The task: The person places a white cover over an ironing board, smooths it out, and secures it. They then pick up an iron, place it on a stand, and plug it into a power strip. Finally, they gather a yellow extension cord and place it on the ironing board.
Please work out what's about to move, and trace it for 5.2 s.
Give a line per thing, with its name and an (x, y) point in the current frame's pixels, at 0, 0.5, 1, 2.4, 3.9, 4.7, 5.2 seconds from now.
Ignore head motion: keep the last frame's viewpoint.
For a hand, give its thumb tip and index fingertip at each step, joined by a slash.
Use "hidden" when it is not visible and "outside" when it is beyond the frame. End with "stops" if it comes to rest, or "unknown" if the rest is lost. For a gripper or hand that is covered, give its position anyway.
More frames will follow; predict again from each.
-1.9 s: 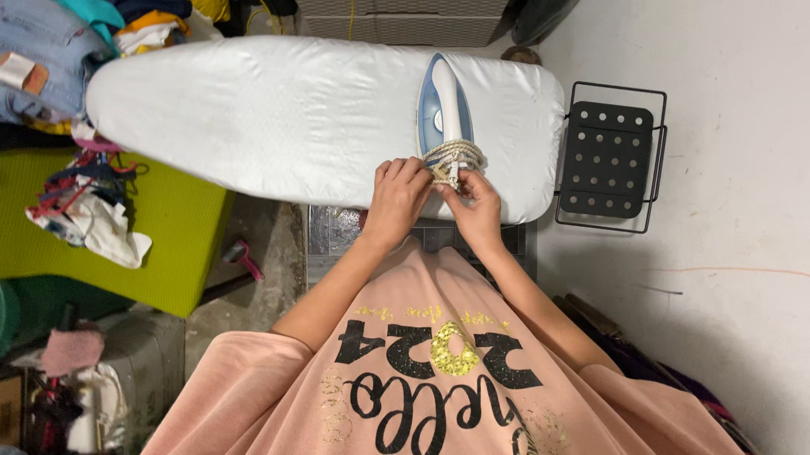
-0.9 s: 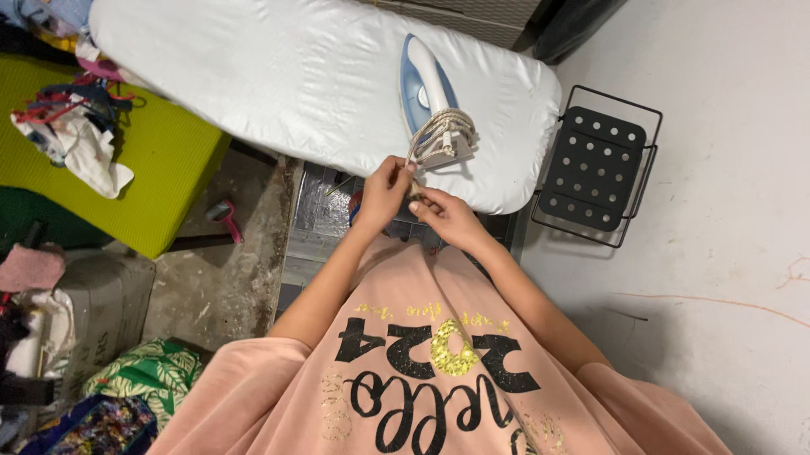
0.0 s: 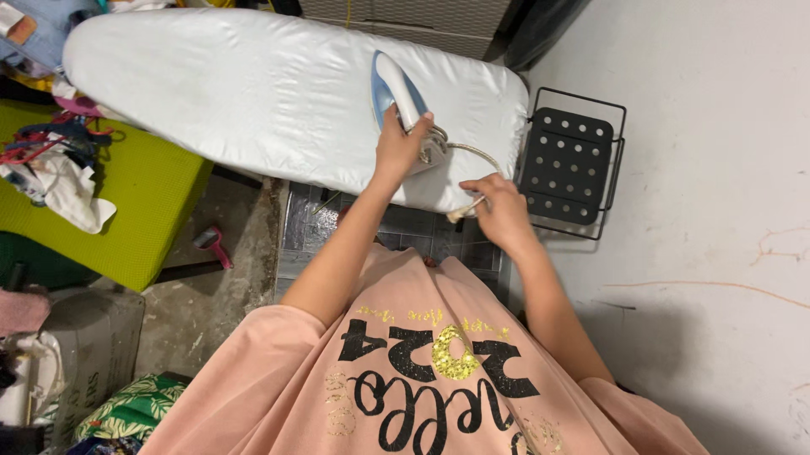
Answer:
blue and white iron: (402, 104) (423, 93) (367, 72) (376, 88) (650, 166) (655, 178) (655, 178)
iron's braided white power cord: (466, 152) (436, 121) (460, 142) (451, 132) (661, 278) (657, 247) (627, 257)
left hand: (429, 114)/(400, 102) (408, 85)/(418, 94) (403, 88)/(399, 83) (361, 67)/(392, 68) (632, 166)/(616, 167) (595, 204)/(584, 213) (569, 236)/(553, 239)
right hand: (479, 202)/(465, 186) (454, 189)/(484, 139) (504, 139)/(483, 150) (471, 162)/(502, 115) (676, 269)/(641, 259) (663, 257)/(654, 247) (684, 252)/(666, 237)

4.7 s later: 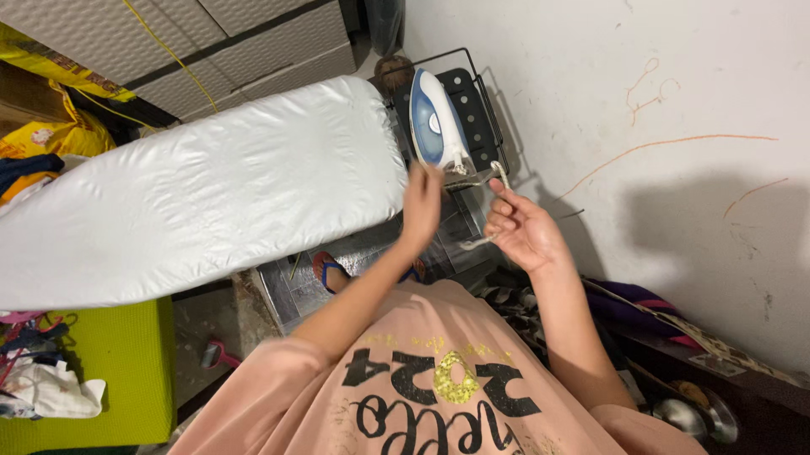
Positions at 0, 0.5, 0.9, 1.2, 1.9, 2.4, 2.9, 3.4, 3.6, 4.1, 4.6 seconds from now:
iron's braided white power cord: (496, 183) (488, 203) (467, 238) (439, 248) (472, 231) (508, 196) (545, 155) (450, 78) (411, 66) (347, 89) (408, 80)
left hand: (436, 172)/(441, 181) (423, 216)/(418, 225) (398, 211)/(387, 243) (348, 201)/(350, 231) (434, 254)/(431, 257) (527, 203)/(529, 212) (527, 176)/(524, 176) (364, 95)/(373, 99) (341, 110)/(350, 113) (340, 92)/(350, 108) (316, 102)/(330, 126)
right hand: (507, 189)/(493, 185) (533, 168)/(513, 163) (485, 202)/(534, 172) (460, 207)/(449, 208) (491, 178)/(477, 178) (492, 260)/(486, 244) (561, 160)/(547, 157) (469, 80)/(460, 84) (426, 67)/(419, 76) (349, 94)/(351, 92) (483, 72)/(485, 76)

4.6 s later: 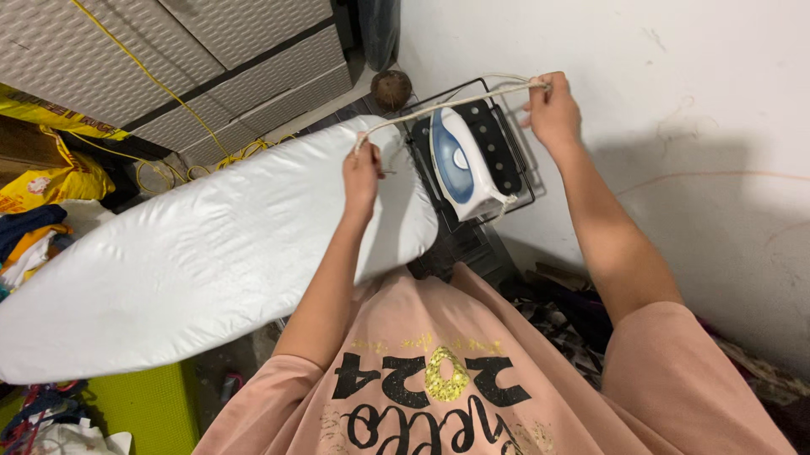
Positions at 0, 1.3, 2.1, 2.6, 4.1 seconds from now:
iron's braided white power cord: (456, 101) (363, 287) (315, 272) (236, 248) (215, 207)
yellow extension cord: (238, 154) (238, 154) (238, 154) (238, 154) (119, 122)
left hand: (363, 137)/(378, 158) (333, 137)/(357, 145) (195, 165)/(195, 128) (176, 251)/(184, 223) outside
right hand: (533, 83)/(534, 85) (464, 235)/(464, 232) (366, 244)/(353, 235) (181, 82)/(175, 102) outside/(128, 11)

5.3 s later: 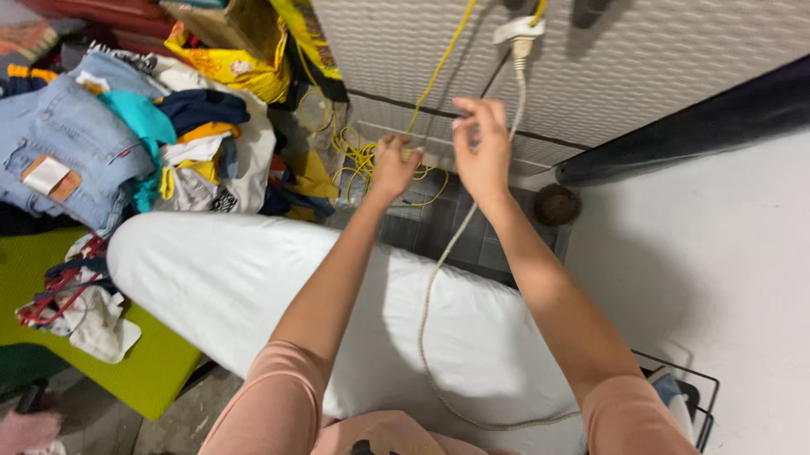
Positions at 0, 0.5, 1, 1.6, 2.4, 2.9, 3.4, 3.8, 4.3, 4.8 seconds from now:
yellow extension cord: (373, 162) (363, 164) (344, 159) (331, 157) (381, 190) (355, 199) (341, 197) (349, 190) (316, 164) (348, 129)
left hand: (419, 147)/(406, 135) (333, 158)/(329, 148) (373, 179)/(373, 150) (324, 91)/(347, 105) (375, 133)/(364, 86) (337, 139)/(354, 156) (266, 85)/(284, 129) (316, 147)/(326, 136) (259, 130)/(278, 165) (238, 94)/(243, 65)
right hand: (463, 119)/(463, 100) (417, 76)/(445, 65) (368, 123)/(354, 142) (360, 187)/(384, 146) (397, 170)/(408, 170) (331, 121)/(335, 117) (320, 227)/(360, 176) (317, 166)/(313, 182) (270, 145)/(277, 105) (341, 125)/(337, 161)

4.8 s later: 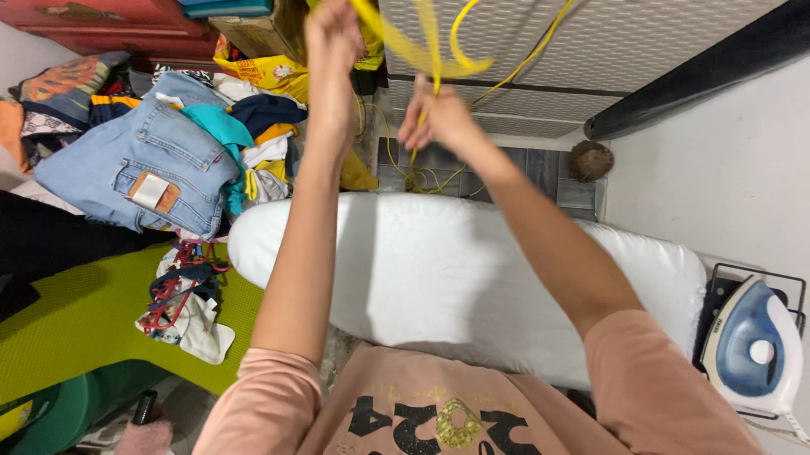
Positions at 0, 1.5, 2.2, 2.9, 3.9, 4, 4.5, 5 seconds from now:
yellow extension cord: (424, 82) (419, 104) (452, 98) (408, 70) (345, 256) (335, 255) (372, 291) (366, 299)
left hand: (348, 42)/(345, 20) (446, 149)/(411, 102) (409, 79)/(421, 102) (410, 112)/(370, 96) (303, 258)/(314, 263) (299, 262)/(295, 270) (352, 276)/(339, 287) (452, 266)/(451, 275)
right hand: (420, 77)/(413, 118) outside/(421, 32) (435, 143)/(475, 98) unknown

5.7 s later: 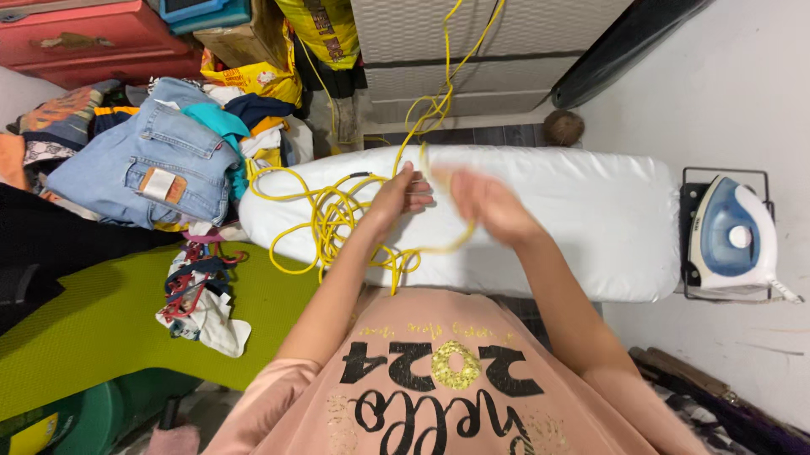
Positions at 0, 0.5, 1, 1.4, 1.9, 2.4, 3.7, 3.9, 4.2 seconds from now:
yellow extension cord: (344, 221) (347, 223) (364, 223) (357, 225) (343, 225) (334, 235) (348, 222) (343, 220) (371, 226)
left hand: (410, 165)/(428, 178) (440, 219)/(457, 228) (408, 163)/(429, 182) (384, 177)/(386, 168) (401, 199)/(395, 170) (384, 192)/(388, 173) (400, 161)/(411, 151) (400, 149)/(411, 147) (351, 118)/(366, 130)
right hand: (470, 182)/(447, 187) (489, 167)/(453, 173) (431, 241)/(411, 239) (483, 217)/(466, 205) (442, 187)/(434, 181) (416, 127)/(415, 132) (401, 161)/(395, 178) (428, 152)/(421, 164) (568, 117)/(551, 123)

